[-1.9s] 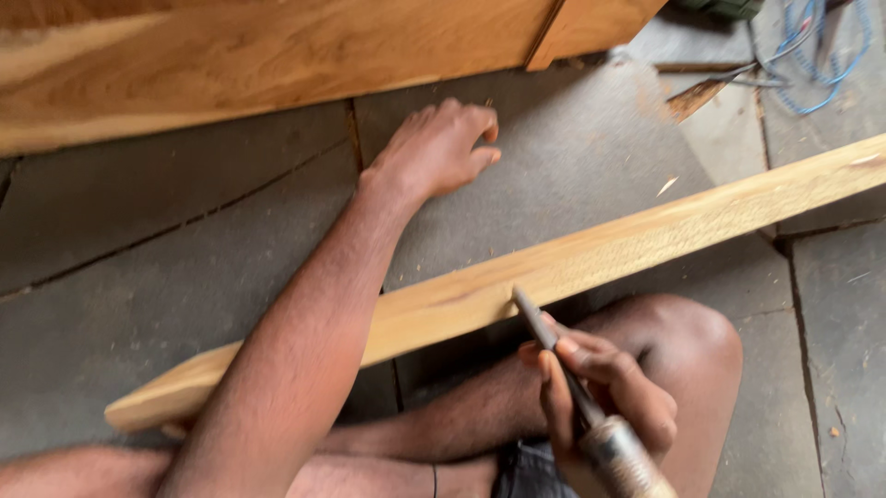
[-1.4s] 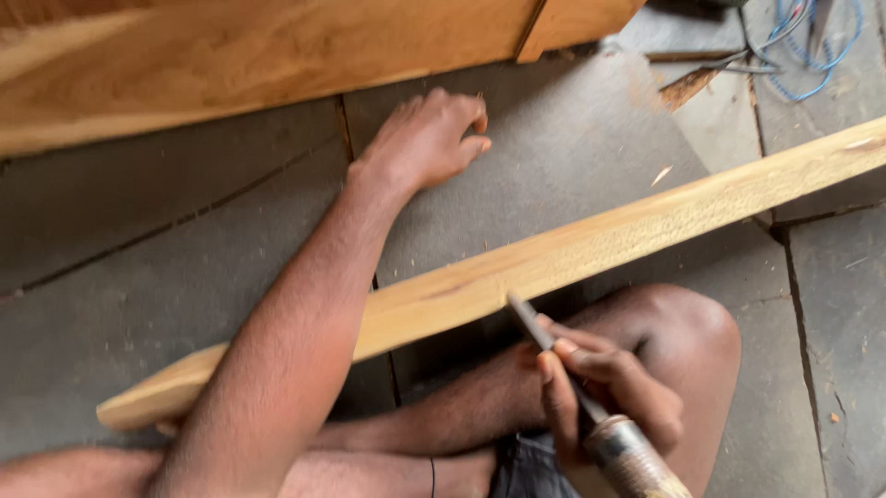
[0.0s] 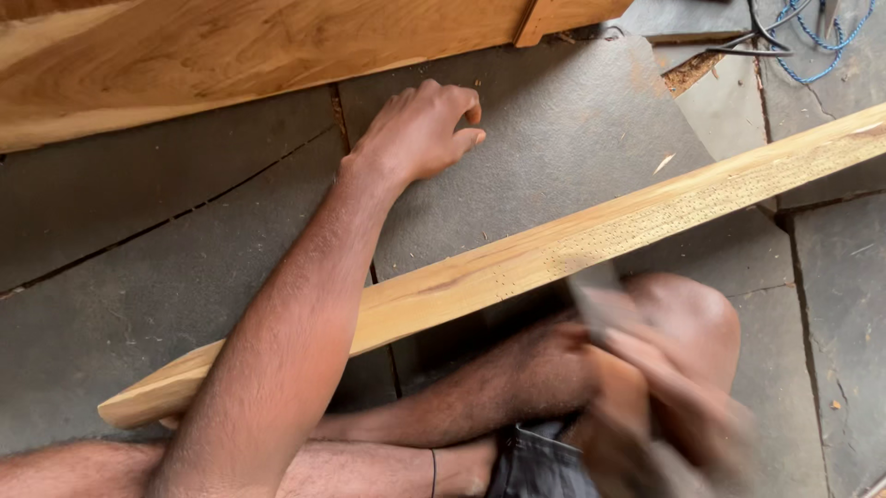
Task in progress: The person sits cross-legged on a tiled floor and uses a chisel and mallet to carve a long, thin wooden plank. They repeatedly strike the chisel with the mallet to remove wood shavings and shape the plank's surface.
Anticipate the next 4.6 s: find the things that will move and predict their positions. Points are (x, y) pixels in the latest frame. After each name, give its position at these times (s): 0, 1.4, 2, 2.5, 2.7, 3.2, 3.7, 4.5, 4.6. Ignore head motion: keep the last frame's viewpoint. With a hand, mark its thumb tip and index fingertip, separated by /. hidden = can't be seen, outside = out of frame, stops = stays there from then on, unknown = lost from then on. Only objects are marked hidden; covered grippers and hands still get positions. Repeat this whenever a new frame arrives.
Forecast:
wood-handled chisel: (637, 408) (620, 382) (601, 387) (610, 397) (648, 422) (613, 402) (601, 387) (699, 381) (692, 384)
right hand: (571, 350)/(582, 334) (584, 321)/(594, 311) (570, 327)/(586, 308) (573, 325)/(586, 313) (585, 347)/(596, 333) (575, 335)/(582, 321) (564, 328)/(576, 316) (632, 305)/(667, 296) (632, 321)/(660, 318)

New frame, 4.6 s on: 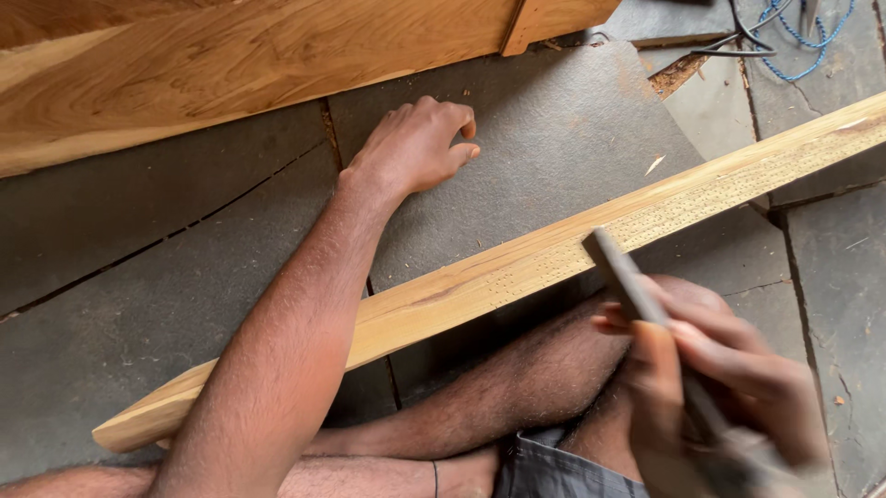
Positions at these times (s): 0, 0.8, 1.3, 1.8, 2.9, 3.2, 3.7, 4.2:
wood-handled chisel: (685, 387) (644, 403) (596, 401) (618, 397) (615, 386) (617, 388) (611, 380) (653, 386)
right hand: (625, 326)/(653, 323) (581, 338)/(593, 325) (562, 326)/(574, 328) (584, 339)/(597, 332) (570, 315)/(582, 313) (569, 313)/(587, 306) (568, 309)/(582, 307) (604, 317)/(622, 309)

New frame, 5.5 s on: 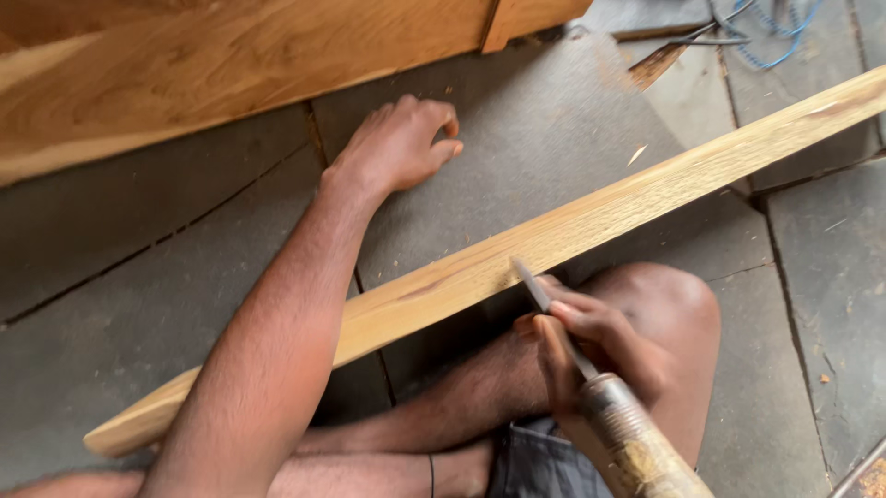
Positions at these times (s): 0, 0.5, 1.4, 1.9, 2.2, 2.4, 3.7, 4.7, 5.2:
wood-handled chisel: (595, 382) (596, 404) (657, 393) (597, 386) (653, 383) (599, 385) (668, 389) (617, 384) (679, 417)
left hand: (452, 158)/(440, 148) (456, 156)/(444, 144) (458, 159)/(447, 147) (457, 160)/(447, 147) (457, 162)/(447, 148) (457, 164)/(447, 150) (452, 163)/(442, 150) (447, 154)/(439, 138) (478, 195)/(465, 174)
right hand: (552, 320)/(563, 311) (554, 322)/(565, 319) (618, 349)/(636, 331) (560, 324)/(580, 319) (603, 339)/(623, 327) (547, 313)/(560, 309) (595, 327)/(606, 316) (583, 323)/(587, 307) (651, 358)/(667, 363)

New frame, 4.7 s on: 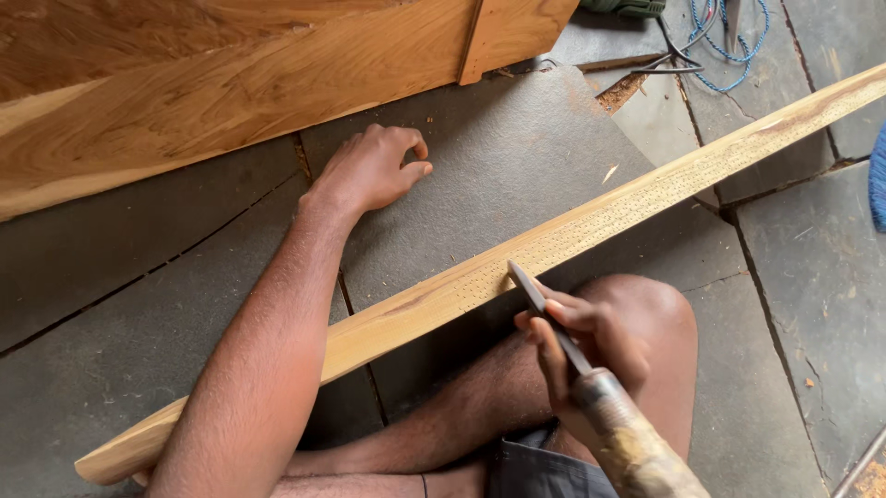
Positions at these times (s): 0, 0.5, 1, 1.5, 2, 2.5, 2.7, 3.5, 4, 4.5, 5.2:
wood-handled chisel: (588, 376) (648, 405) (621, 398) (580, 404) (544, 428) (547, 440) (553, 448) (563, 411) (503, 445) (515, 430) (523, 436)
long thin pale wooden plank: (480, 279) (480, 279) (502, 285) (490, 290) (488, 309) (464, 326) (454, 321) (451, 317) stops
left hand: (427, 172)/(419, 159) (456, 209)/(444, 191) (382, 338)/(368, 313) (381, 350)/(382, 313) (375, 371)/(374, 338) (386, 385)/(380, 343) (384, 385)/(378, 345) (381, 382)/(379, 346) (383, 384)/(385, 345) (382, 383)/(386, 343) (379, 380)/(385, 338)
right hand: (555, 322)/(559, 307) (621, 352)/(634, 356) (583, 350)/(606, 334) (545, 357)/(559, 355) (497, 380)/(515, 388) (502, 381)/(525, 399) (497, 386)/(522, 408) (535, 390)/(537, 383) (472, 376)/(492, 384) (472, 367)/(488, 373) (475, 354)/(485, 361)

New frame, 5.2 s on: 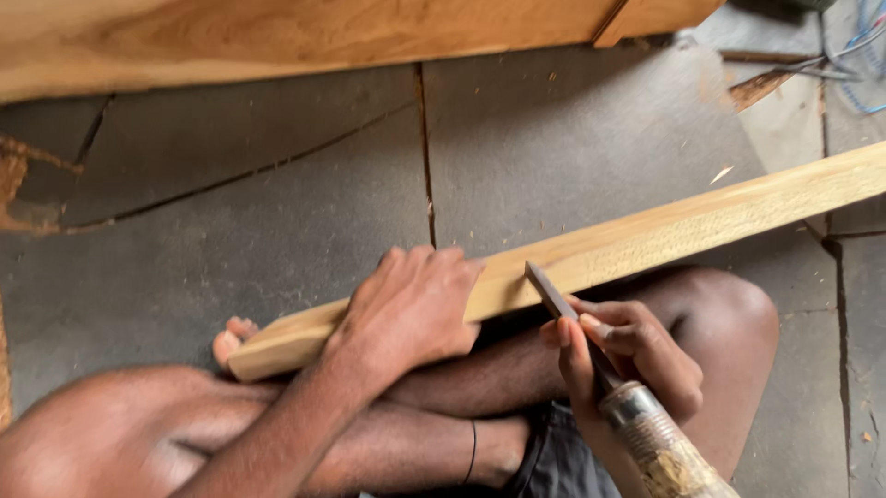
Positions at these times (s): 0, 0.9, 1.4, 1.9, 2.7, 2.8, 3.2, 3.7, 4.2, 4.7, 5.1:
wood-handled chisel: (617, 390) (623, 379) (619, 379) (637, 348) (646, 364) (669, 349) (680, 350) (614, 380) (633, 380) (670, 378) (669, 375)
long thin pale wooden plank: (561, 264) (566, 252) (573, 242) stops
left hand: (455, 316)/(463, 278) (479, 313)/(475, 263) (556, 109)/(542, 116) (538, 145)/(523, 133) (532, 144)/(520, 131) (532, 144)/(521, 130) (527, 139)/(516, 126) (524, 142)/(514, 129) stops
right hand: (579, 304)/(588, 313) (580, 308)/(594, 320) (588, 313)/(599, 325) (626, 303)/(616, 291) (621, 318)/(628, 311) (641, 329)/(644, 315) (645, 317)/(648, 322) (579, 315)/(586, 322) (596, 308)/(597, 307) (641, 333)/(648, 325) (634, 320)/(634, 314)

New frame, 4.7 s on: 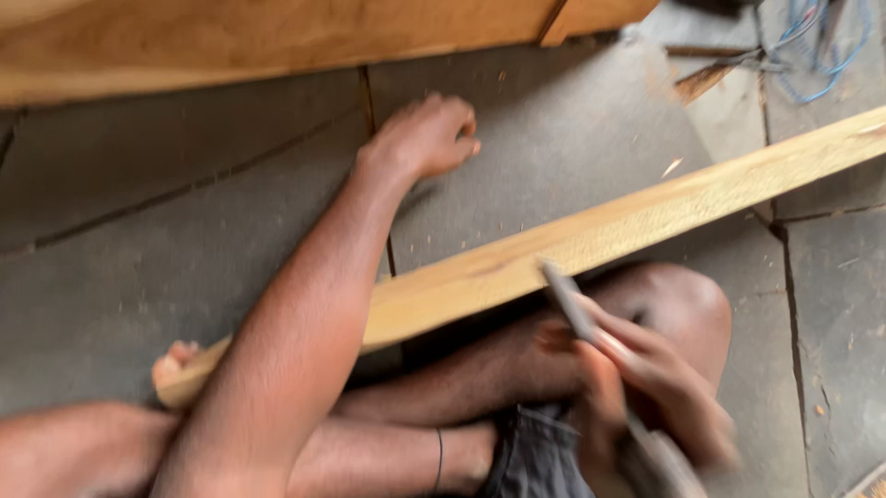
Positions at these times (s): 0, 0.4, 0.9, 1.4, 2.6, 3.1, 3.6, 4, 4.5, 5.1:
wood-handled chisel: (626, 408) (624, 405) (629, 383) (574, 392) (590, 392) (595, 398) (644, 390) (647, 390) (598, 400) (618, 384)
left hand: (474, 149)/(465, 136) (474, 147)/(465, 131) (473, 150)/(463, 136) (473, 150)/(463, 135) (465, 146)/(464, 133) (462, 149)/(459, 135) (461, 146)/(456, 133) (460, 146)/(456, 135) (463, 152)/(457, 139) (456, 153)/(451, 140)
right hand: (596, 360)/(603, 350) (587, 347)/(588, 339) (591, 342)/(592, 320) (536, 316)/(545, 319) (553, 316)/(561, 316) (563, 329)/(569, 325) (568, 347)/(576, 330) (601, 357)/(607, 348) (571, 337)/(578, 337) (594, 336)/(605, 324)

